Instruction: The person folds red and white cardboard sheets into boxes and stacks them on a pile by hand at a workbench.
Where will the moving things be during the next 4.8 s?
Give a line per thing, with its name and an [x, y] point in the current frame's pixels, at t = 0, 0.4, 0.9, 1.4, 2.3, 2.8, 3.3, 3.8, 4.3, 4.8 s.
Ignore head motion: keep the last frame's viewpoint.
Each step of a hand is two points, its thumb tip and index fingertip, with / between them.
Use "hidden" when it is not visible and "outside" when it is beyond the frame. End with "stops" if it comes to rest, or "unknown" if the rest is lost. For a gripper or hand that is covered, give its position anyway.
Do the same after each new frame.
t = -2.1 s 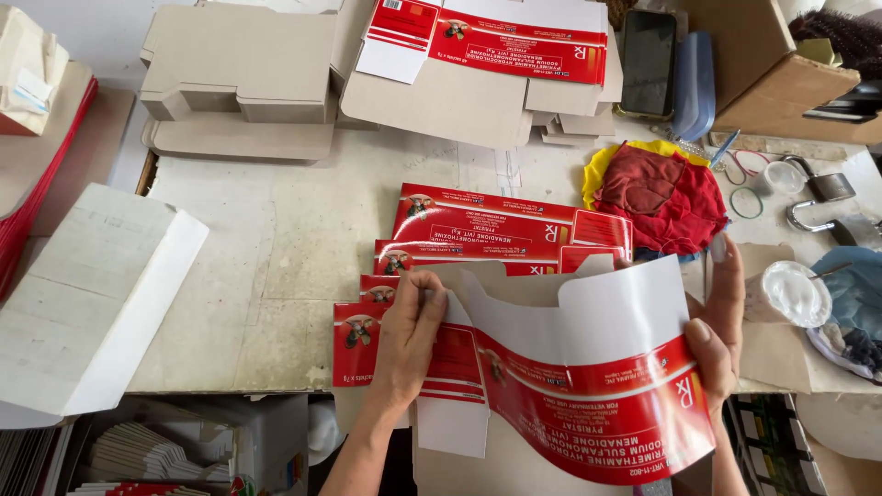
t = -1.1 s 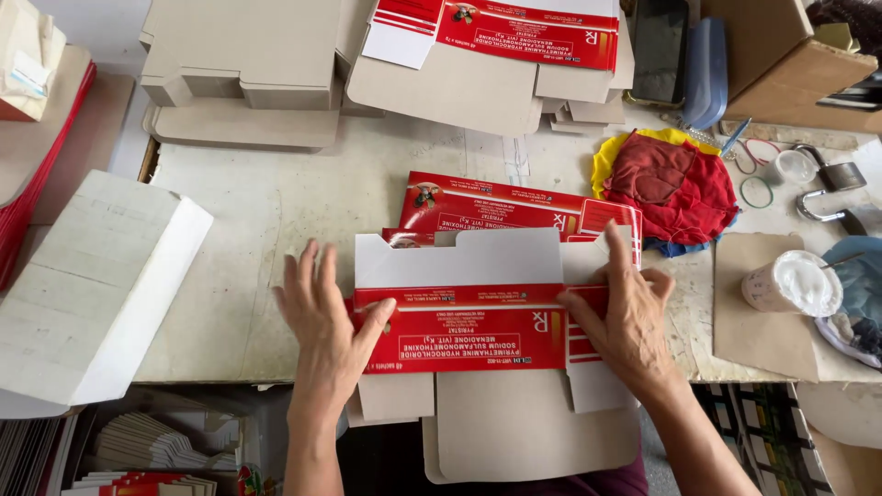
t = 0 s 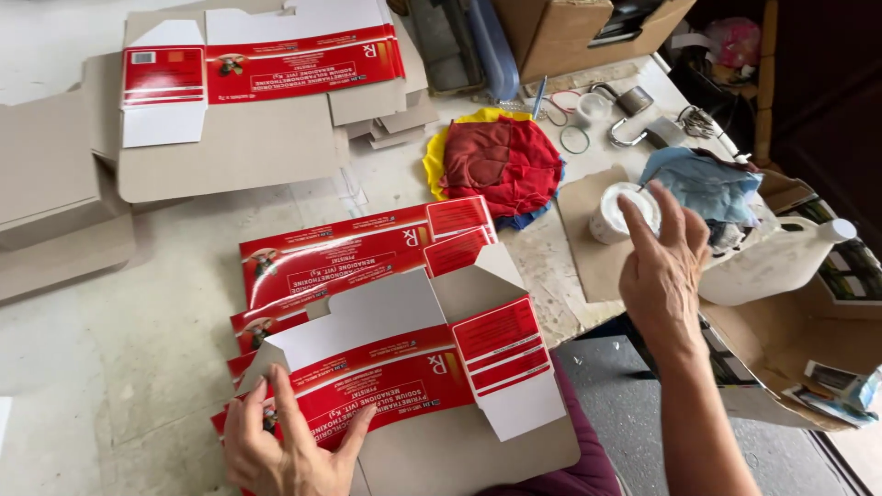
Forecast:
red and white cardboard box sheet: [409, 382] [417, 373] [408, 375] [408, 370] [421, 436] [443, 421] [476, 435] [407, 423] [389, 374] [389, 374]
left hand: [369, 410]/[274, 371] [376, 412]/[284, 367] [382, 400]/[298, 383] [388, 397]/[310, 392] [379, 365]/[357, 296] [456, 449]/[403, 440] [468, 421]/[430, 416] [353, 409]/[345, 407] [422, 345]/[376, 284] [423, 347]/[375, 289]
right hand: [630, 252]/[609, 210] [553, 265]/[536, 237] [436, 330]/[397, 295] [407, 339]/[372, 330] [492, 389]/[484, 255] [523, 424]/[463, 310] [429, 359]/[334, 297] [461, 297]/[456, 230] [232, 147]/[175, 72] [196, 125]/[116, 81]

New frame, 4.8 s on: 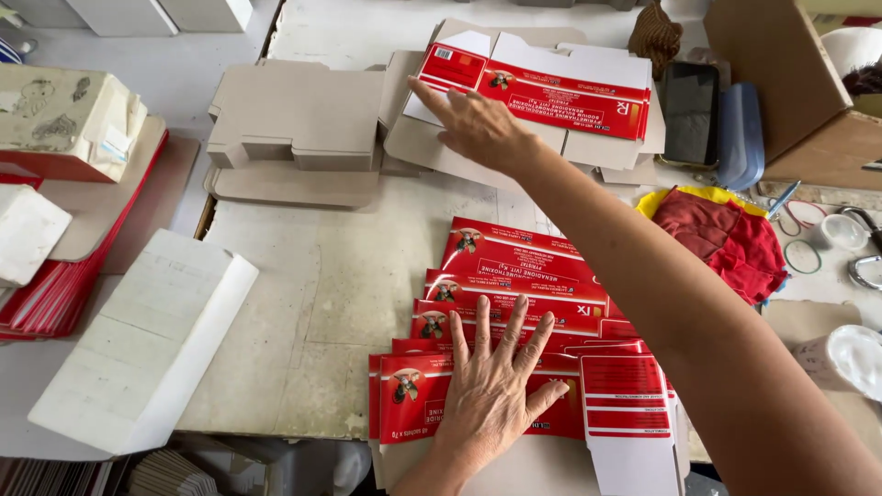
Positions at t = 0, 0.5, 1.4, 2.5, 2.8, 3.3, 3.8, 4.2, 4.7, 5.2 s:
red and white cardboard box sheet: [531, 103] [544, 131] hidden [518, 417] [531, 411] [552, 408] [546, 409] [548, 409] [552, 405] [585, 464]
left hand: [567, 391]/[547, 316] [565, 393]/[549, 316] [476, 326]/[452, 274] [428, 372]/[374, 320] [439, 362]/[379, 289] [510, 433]/[442, 354] [504, 436]/[450, 345] [506, 428]/[450, 374] [509, 424]/[453, 381] [552, 358]/[580, 303]
right hand: [447, 123]/[418, 75] [473, 137]/[433, 86] unknown

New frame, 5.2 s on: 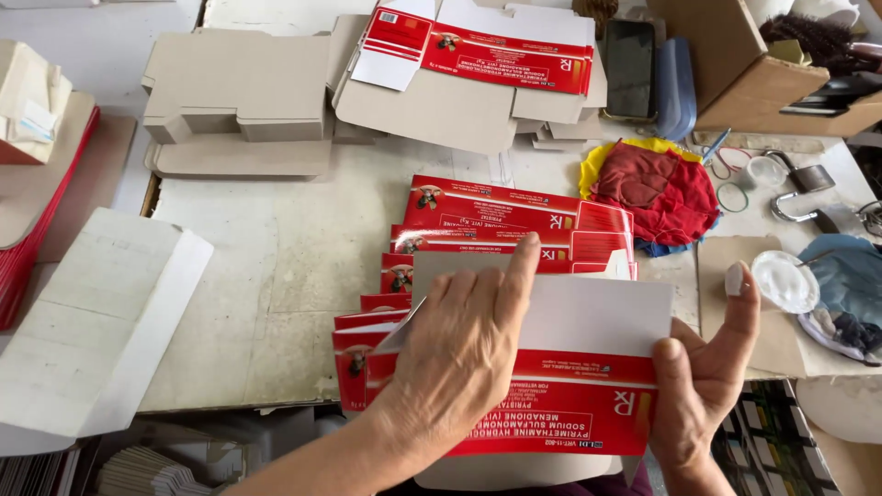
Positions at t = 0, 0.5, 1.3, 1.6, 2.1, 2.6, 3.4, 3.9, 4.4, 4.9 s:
red and white cardboard box sheet: [531, 386] [525, 398] [517, 410] [476, 364] [362, 373] stops
red and white cardboard box sheet: [471, 66] [471, 66] [471, 66] [471, 66] [475, 69] [498, 330] [639, 387] [530, 390] [475, 368] [502, 361]
left hand: [500, 298]/[521, 240] [544, 408]/[506, 384] [508, 385]/[491, 392] [482, 344]/[471, 298] [520, 366]/[498, 294] [487, 335]/[467, 271] [458, 318]/[452, 285] [410, 370]/[446, 321] [375, 345]/[347, 285] [464, 383]/[400, 318]
right hand: [659, 340]/[764, 282] [589, 400]/[556, 281] [634, 311]/[643, 221] [551, 280]/[573, 215] [448, 128]/[418, 68] [604, 295]/[653, 212] unknown

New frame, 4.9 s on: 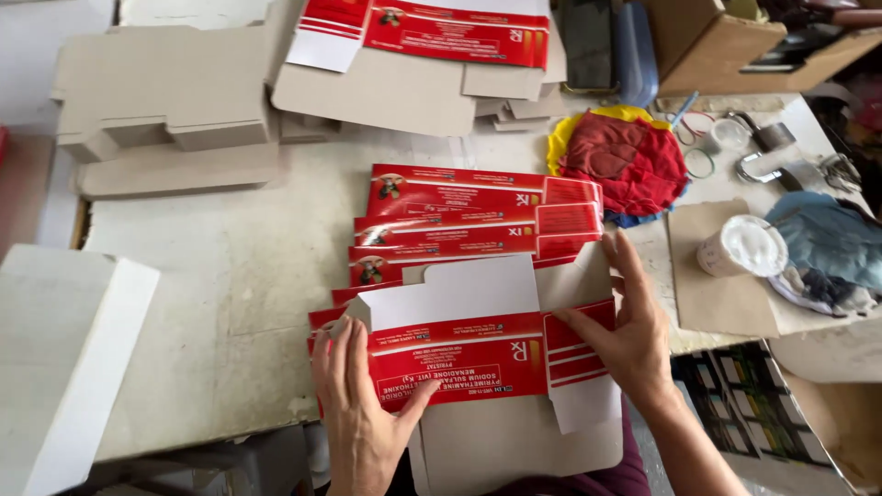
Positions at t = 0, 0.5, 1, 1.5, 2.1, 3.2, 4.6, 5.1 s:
red and white cardboard box sheet: [469, 361] [483, 360] [490, 360] [486, 363] [459, 402] [519, 447] [443, 417] [445, 394]
left hand: [435, 386]/[359, 329] [426, 388]/[362, 330] [430, 384]/[367, 327] [441, 372]/[380, 346] [448, 356]/[459, 308] [539, 422]/[500, 412] unknown
right hand: [559, 317]/[624, 237] [770, 298]/[763, 243] [638, 291]/[611, 266] [425, 347]/[378, 311] [582, 334]/[672, 280] [539, 351]/[490, 255] [542, 314]/[554, 275] [537, 339]/[520, 302]

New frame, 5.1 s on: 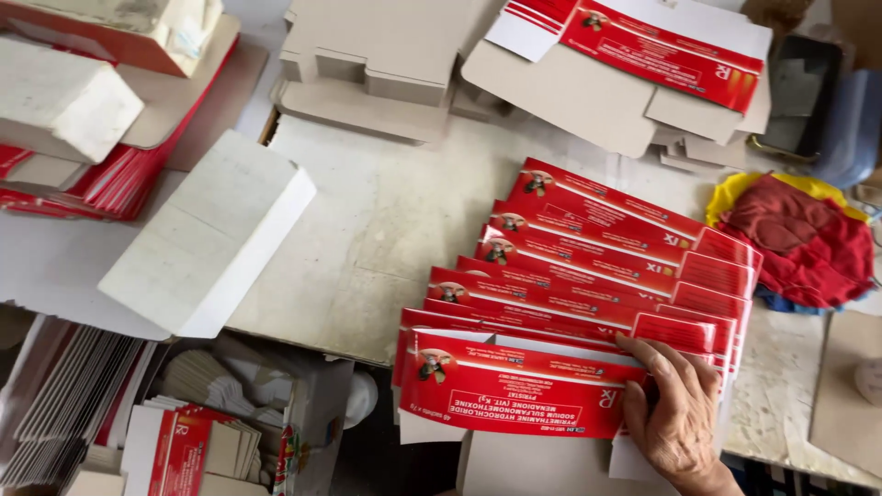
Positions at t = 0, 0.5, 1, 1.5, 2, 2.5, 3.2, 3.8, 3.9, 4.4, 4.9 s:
red and white cardboard box sheet: [475, 325] [475, 325] [495, 382] [493, 355] [529, 322] [525, 340] [521, 362] [518, 404] [521, 406] hidden hidden
red and white cardboard box sheet: [537, 393] [534, 445] [534, 422] [522, 404] [521, 368] [523, 369] [512, 427] [521, 424] [524, 428] [525, 417] [524, 370]
right hand: [631, 379]/[636, 336] [646, 405]/[691, 399] [645, 399]/[691, 388] [585, 408]/[672, 348] [584, 389]/[671, 326] [575, 385]/[650, 313] [581, 407]/[656, 345] [585, 412]/[675, 369] [588, 413]/[674, 365] [586, 413]/[682, 361] [583, 389]/[669, 328]

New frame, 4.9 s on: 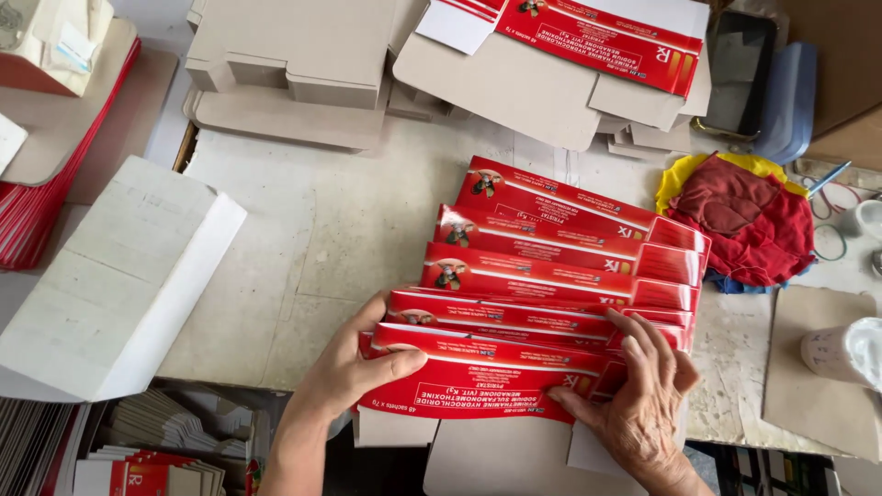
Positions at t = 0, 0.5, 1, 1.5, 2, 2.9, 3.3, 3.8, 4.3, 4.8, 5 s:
red and white cardboard box sheet: [489, 383] [502, 362] [502, 362] [502, 362] [502, 362] [502, 362] hidden hidden hidden hidden hidden
red and white cardboard box sheet: [562, 36] [562, 36] [550, 35] [538, 109] [550, 372] [536, 433] [506, 400] [523, 393] [545, 377] [545, 390] [545, 389]
left hand: [409, 362]/[418, 287] [549, 368]/[542, 298] [542, 373]/[533, 300] [539, 372]/[529, 306] [512, 340]/[505, 287] [405, 327]/[436, 278] [428, 370]/[450, 321] [410, 337]/[379, 271] [506, 385]/[448, 301] [478, 389]/[425, 314] [469, 390]/[424, 313]
right hand: [551, 394]/[630, 331] [572, 287]/[633, 193] [516, 103]/[502, 33] [552, 177]/[521, 112] [704, 347]/[803, 278] [669, 375]/[751, 280] [615, 341]/[709, 283] [601, 373]/[685, 301] [610, 362]/[711, 307] [768, 368]/[809, 315] outside/[868, 358]

